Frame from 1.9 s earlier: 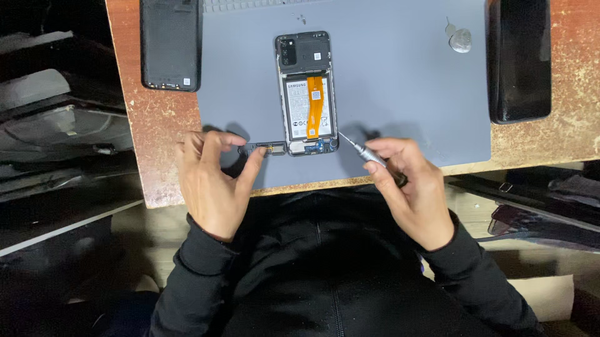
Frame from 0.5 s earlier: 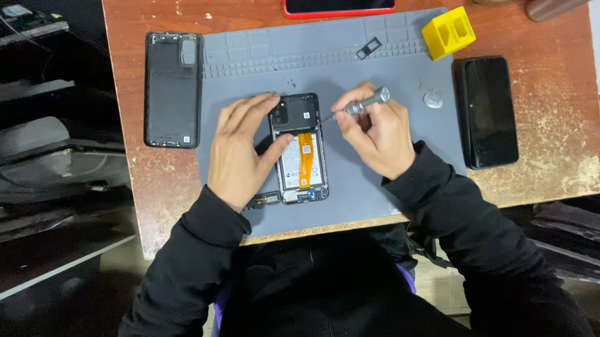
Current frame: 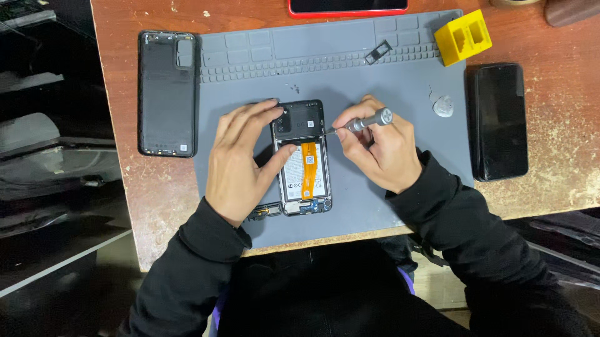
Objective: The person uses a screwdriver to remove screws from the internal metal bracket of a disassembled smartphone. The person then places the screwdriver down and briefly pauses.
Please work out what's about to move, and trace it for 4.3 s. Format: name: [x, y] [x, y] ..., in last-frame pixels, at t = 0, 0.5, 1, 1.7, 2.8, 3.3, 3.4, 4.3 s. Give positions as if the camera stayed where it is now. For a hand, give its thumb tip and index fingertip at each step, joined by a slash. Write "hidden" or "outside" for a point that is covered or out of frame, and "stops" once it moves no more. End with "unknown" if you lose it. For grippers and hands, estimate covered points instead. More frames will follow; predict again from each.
silver precision screwdriver: [359, 124] [358, 124] [338, 124] [336, 114] [336, 127] [337, 117] [333, 118] [340, 119]
left hand: [293, 143]/[282, 111] [292, 141]/[283, 113] [292, 142]/[281, 114] [291, 143]/[282, 113] [300, 135]/[300, 99] stops
right hand: [340, 128]/[344, 127] [339, 129]/[344, 127] [328, 133]/[333, 114] [320, 133]/[320, 118] [319, 135]/[317, 122] [328, 125]/[322, 113] [325, 132]/[321, 117] [328, 124]/[319, 110]

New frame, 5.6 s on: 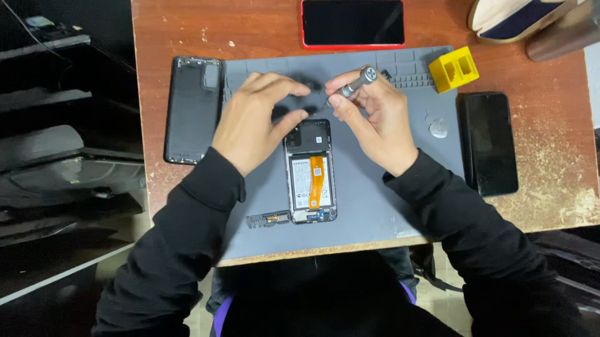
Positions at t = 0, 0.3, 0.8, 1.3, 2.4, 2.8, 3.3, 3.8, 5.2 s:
silver precision screwdriver: [350, 89] [342, 87] [361, 98] [357, 114] [341, 121] [346, 124] [342, 117] [344, 124] [345, 115]
left hand: [301, 113]/[306, 95] [309, 111]/[310, 108] [306, 107]/[304, 109] [302, 107]/[302, 107] [306, 113]/[307, 113] stops
right hand: [335, 95]/[330, 85] [330, 92]/[326, 83] [347, 101]/[343, 93] [340, 116]/[337, 115] [333, 125]/[328, 120] [325, 135]/[328, 121] [329, 126]/[330, 113] [325, 130]/[326, 120] [332, 121]/[326, 113]

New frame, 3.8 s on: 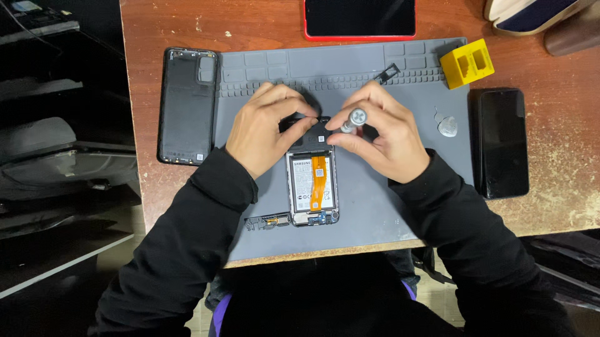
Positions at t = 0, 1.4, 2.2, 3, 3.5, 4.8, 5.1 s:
silver precision screwdriver: [350, 125] [351, 116] [362, 108] [354, 97] [354, 97] [345, 114] [348, 107]
left hand: [311, 116]/[311, 118] [311, 116]/[310, 116] [311, 116]/[311, 117] [315, 123]/[314, 121] [314, 123]/[314, 120] [317, 127]/[315, 124] [317, 128]/[316, 125]
right hand: [329, 132]/[330, 121] [337, 122]/[330, 114] [348, 112]/[340, 107] [341, 100]/[334, 97] [342, 99]/[335, 96] [328, 119]/[329, 109] [329, 121]/[324, 106]

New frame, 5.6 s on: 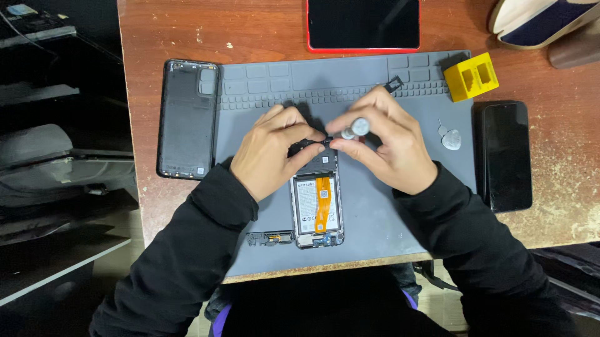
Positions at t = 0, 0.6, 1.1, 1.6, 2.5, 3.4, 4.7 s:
silver precision screwdriver: [351, 132] [345, 127] [352, 126] [352, 123] [357, 122] [371, 120] [362, 140]
left hand: [321, 143]/[319, 142] [319, 144]/[319, 141] [320, 143]/[319, 142] [320, 145]/[319, 142] [320, 143]/[320, 140] [312, 127]/[311, 128] [302, 120]/[311, 120]
right hand: [332, 138]/[331, 125] [329, 140]/[329, 120] [336, 130]/[330, 120] [340, 129]/[333, 119] [346, 124]/[336, 118] [357, 124]/[354, 119] [345, 144]/[342, 146]

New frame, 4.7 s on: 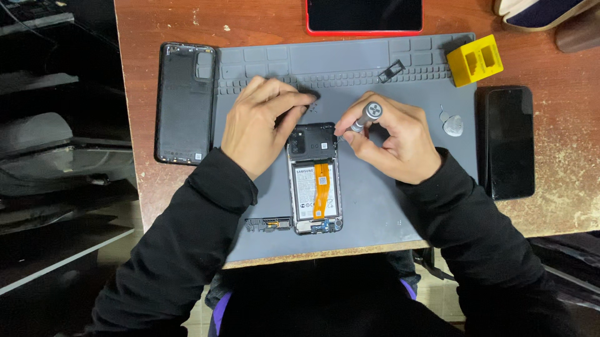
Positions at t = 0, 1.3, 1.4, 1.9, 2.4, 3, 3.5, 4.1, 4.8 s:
silver precision screwdriver: [360, 123] [352, 122] [352, 122] [355, 126] [348, 131] [352, 127] [350, 127] [359, 119] [363, 97]
right hand: [342, 127]/[339, 129] [346, 132]/[341, 114] [348, 130]/[345, 117] [342, 129]/[334, 121] [330, 138]/[331, 125] [341, 132]/[335, 126] [337, 134]/[333, 120] [344, 124]/[335, 121] [353, 103]/[344, 85]

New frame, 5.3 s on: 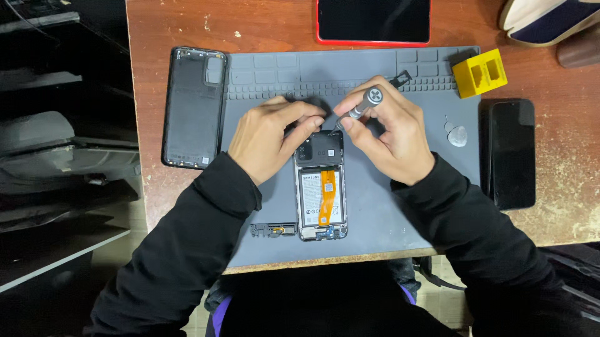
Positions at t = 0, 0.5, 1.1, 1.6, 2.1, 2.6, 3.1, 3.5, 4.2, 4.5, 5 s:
silver precision screwdriver: [357, 111] [353, 114] [350, 121] [345, 115] [340, 120] [348, 121] [345, 120] [348, 117] [348, 118] [348, 114] [355, 108]
right hand: [344, 115]/[338, 109] [341, 118]/[333, 110] [335, 126]/[334, 115] [340, 122]/[336, 111] [331, 127]/[330, 113] [336, 127]/[325, 112] [332, 124]/[326, 111] [337, 124]/[327, 113] [338, 124]/[331, 111] [338, 117]/[332, 109] [343, 113]/[337, 94]

